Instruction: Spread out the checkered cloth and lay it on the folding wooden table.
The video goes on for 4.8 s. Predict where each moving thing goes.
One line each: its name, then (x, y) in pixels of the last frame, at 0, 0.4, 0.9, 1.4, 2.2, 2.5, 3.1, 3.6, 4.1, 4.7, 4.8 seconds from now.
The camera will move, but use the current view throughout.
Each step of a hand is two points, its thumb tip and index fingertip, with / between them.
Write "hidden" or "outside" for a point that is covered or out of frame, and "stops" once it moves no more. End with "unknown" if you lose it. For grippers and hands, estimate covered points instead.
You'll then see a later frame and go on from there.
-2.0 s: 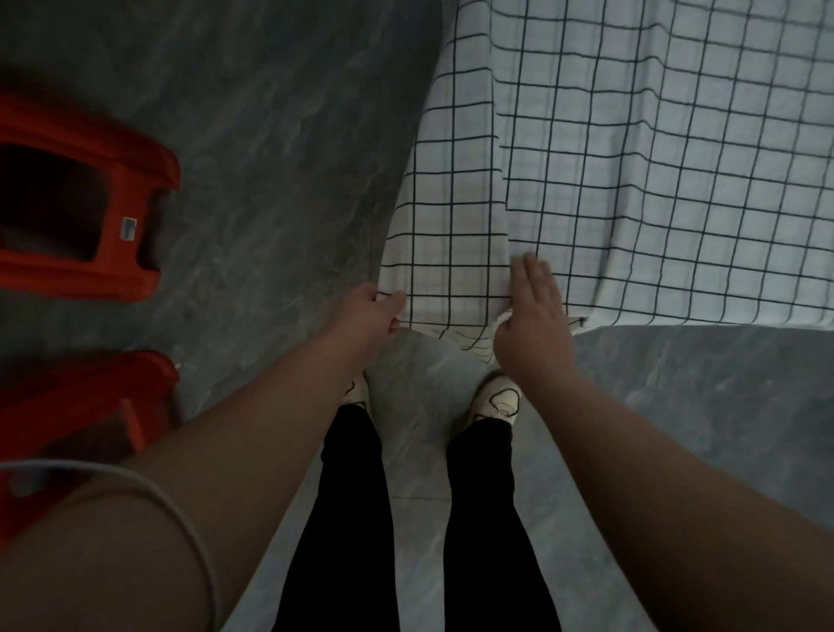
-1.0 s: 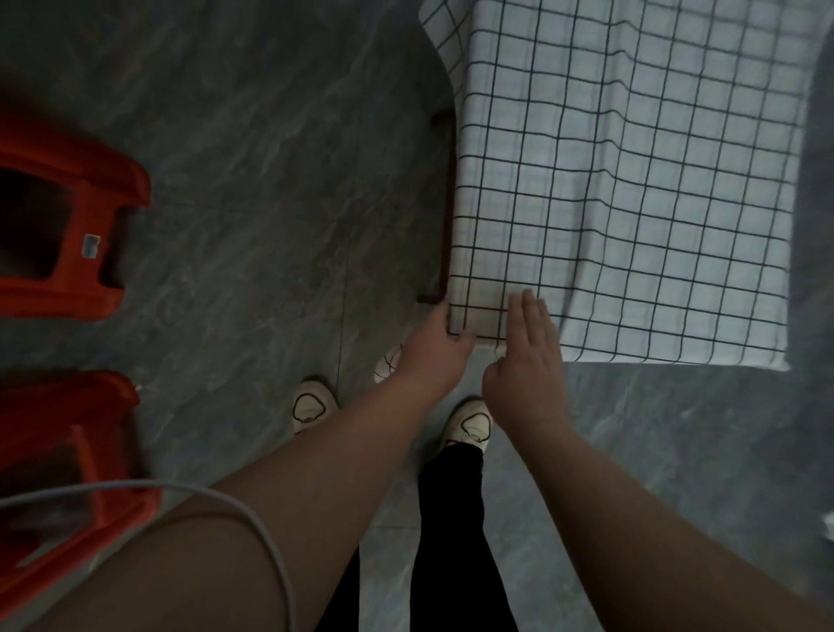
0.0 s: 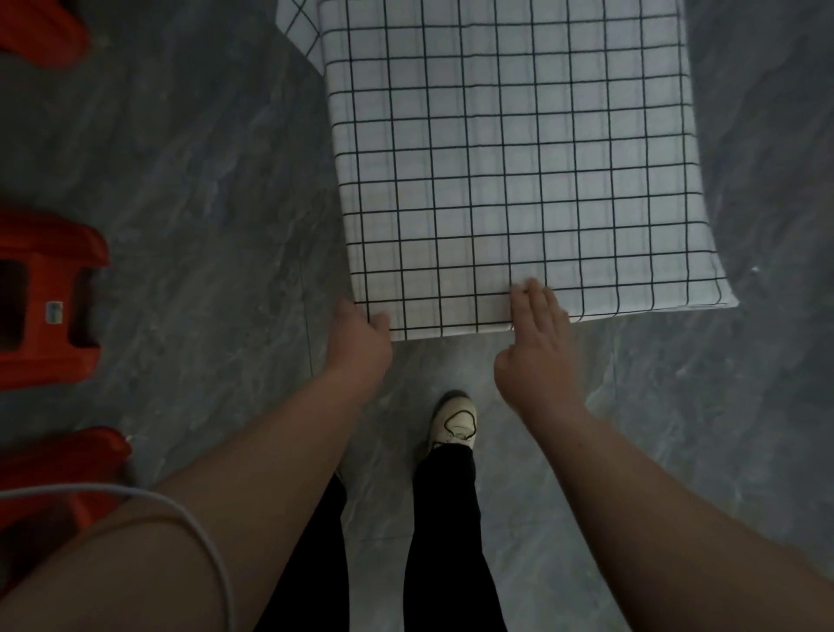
white checkered cloth: (515, 137) (516, 131) (526, 119) (525, 121) (534, 104) (547, 99) (544, 113) (544, 116) (534, 120) (522, 126) (525, 120)
left hand: (379, 311)/(352, 305) (462, 331)/(460, 270) (466, 329)/(470, 262) (574, 314)/(595, 233) (677, 298)/(709, 236) (685, 302)/(705, 240) (688, 299)/(709, 236) (700, 307)/(721, 244) (670, 302)/(686, 238) (626, 310)/(636, 240) (640, 310)/(644, 238)
right hand: (514, 349)/(522, 284) (506, 338)/(517, 284) (537, 335)/(537, 268) (649, 323)/(673, 257) (736, 280)/(744, 280) (692, 288)/(702, 294) (713, 282)/(708, 300) (694, 297)/(699, 306) (729, 301)/(721, 295) (678, 314)/(693, 264) (685, 314)/(713, 250)

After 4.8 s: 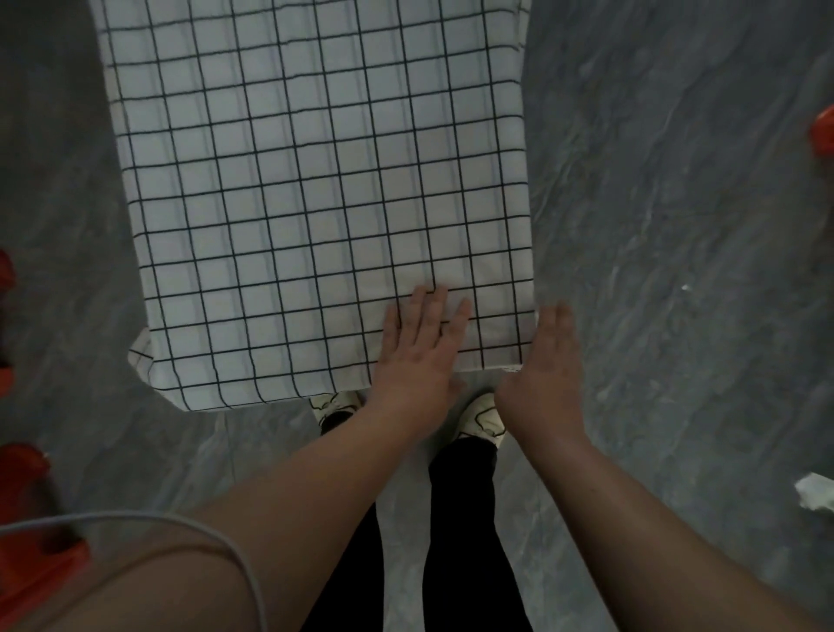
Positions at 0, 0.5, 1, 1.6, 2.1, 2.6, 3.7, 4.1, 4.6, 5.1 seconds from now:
white checkered cloth: (326, 169) (316, 158) (296, 162) (281, 175) (286, 160) (310, 142) (331, 152) (326, 134) (330, 120) (330, 108)
left hand: (465, 371)/(461, 297) (242, 306)/(211, 250) (163, 355)/(180, 349) (170, 373)/(173, 353) (168, 370)/(141, 334) (233, 271)/(221, 216) (197, 78)/(173, 22) (197, 79)/(174, 28) outside outside
right hand: (516, 375)/(546, 307) (335, 303)/(321, 241) (246, 343)/(229, 289) (250, 342)/(231, 287) (251, 332)/(232, 271) (425, 240)/(444, 185) (429, 44)/outside (427, 46)/outside outside outside

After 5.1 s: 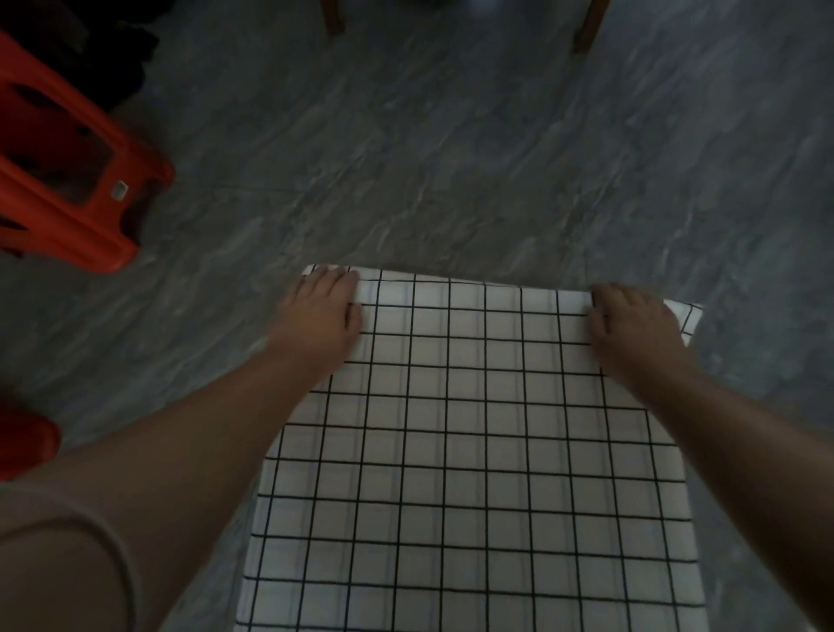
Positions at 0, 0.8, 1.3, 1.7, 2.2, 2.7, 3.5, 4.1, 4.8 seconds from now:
white checkered cloth: (476, 456) (471, 458) (477, 458) (479, 454) (475, 460) (474, 485) (475, 515) (470, 523) outside
left hand: (353, 302)/(347, 277) (350, 290)/(329, 292) (311, 302)/(321, 280) (321, 279)/(314, 291) (375, 316)/(364, 276) (362, 328)/(348, 279) (348, 467)/(337, 402) outside outside
right hand: (595, 306)/(600, 292) (594, 307)/(606, 305) (595, 311)/(611, 303) (588, 309)/(597, 298) (565, 324)/(585, 287) (590, 339)/(621, 293) (602, 479)/(636, 425) outside outside

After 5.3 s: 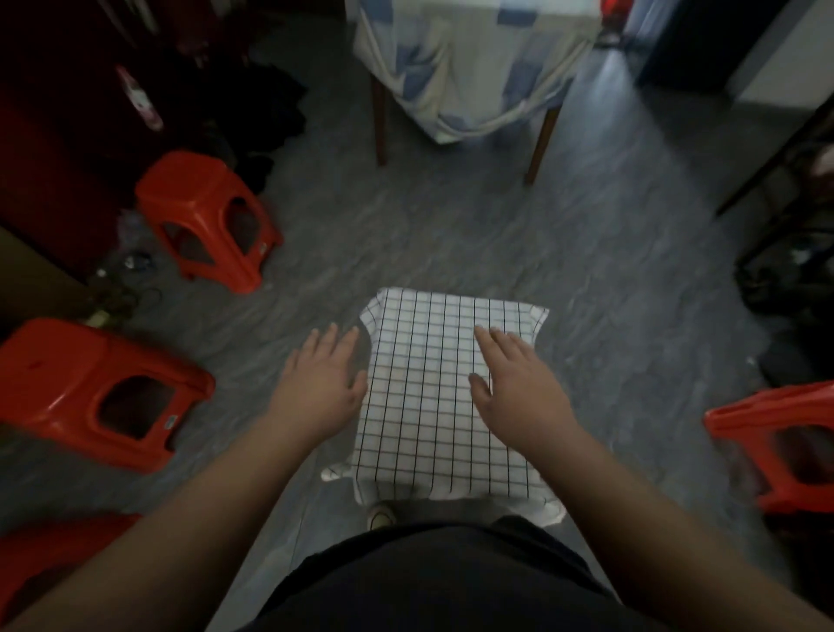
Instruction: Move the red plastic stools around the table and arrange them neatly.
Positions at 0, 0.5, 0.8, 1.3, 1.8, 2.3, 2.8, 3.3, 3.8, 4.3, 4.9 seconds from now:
red plastic stool: (46, 560) (46, 560) (46, 560) (46, 560) (46, 560) (46, 560) (46, 560) (46, 560) (27, 618) outside outside
left hand: (363, 366)/(349, 322) (393, 431)/(352, 383) (327, 561)/(266, 520) outside outside outside outside outside outside outside outside
right hand: (471, 369)/(483, 321) (486, 404)/(469, 344) (423, 485)/(392, 418) outside outside outside outside outside outside outside outside

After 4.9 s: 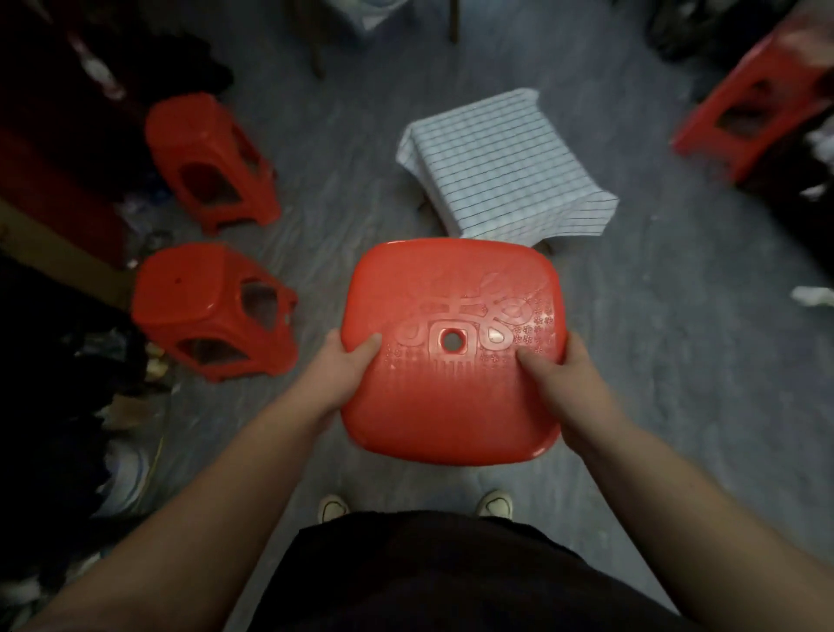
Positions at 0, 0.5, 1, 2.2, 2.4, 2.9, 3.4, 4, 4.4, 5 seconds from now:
red plastic stool: (452, 349) (592, 327) (596, 298) (557, 335) (503, 329) stops
left hand: (386, 330)/(361, 333) (579, 252)/(547, 258) (599, 189)/(581, 195) (572, 251)/(565, 249) (569, 233)/(565, 228) (569, 128)/(570, 119) (461, 155)/(437, 139) (270, 252)/(226, 238) (66, 315)/(23, 301) (53, 266)/(30, 257)
right hand: (515, 344)/(537, 328) (711, 315)/(737, 311) (683, 237)/(702, 257) (608, 310)/(620, 320) (634, 302)/(645, 312) (634, 181)/(652, 168) (518, 139)/(509, 108) (317, 222)/(289, 189) (132, 276)/(103, 244) (113, 236)/(103, 219)

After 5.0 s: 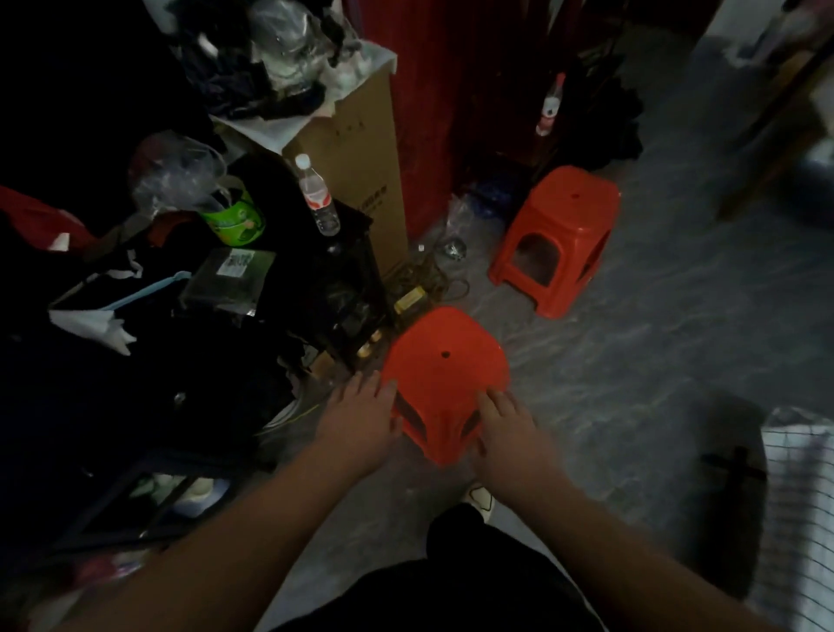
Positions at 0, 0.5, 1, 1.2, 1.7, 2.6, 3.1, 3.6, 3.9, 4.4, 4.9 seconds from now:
red plastic stool: (444, 375) (444, 375) (446, 374) (445, 375) (480, 383) (673, 468) (695, 480) stops
left hand: (403, 411)/(395, 369) (416, 350)/(411, 335) (423, 339)/(411, 328) (425, 340)/(414, 326) (462, 347)/(454, 333) (685, 426)/(681, 408) (718, 443)/(718, 430) (711, 434)/(725, 413) (706, 421)/(723, 408) (685, 366)/(709, 337) (636, 280)/(645, 242)
right hand: (475, 436)/(478, 390) (480, 384)/(490, 360) (467, 378)/(496, 394) (459, 382)/(479, 391) (499, 398)/(514, 404) (688, 506)/(698, 522) (698, 507)/(699, 529) (699, 504)/(700, 526) (709, 480)/(745, 506) (735, 442)/(782, 428) (697, 312)/(727, 280)

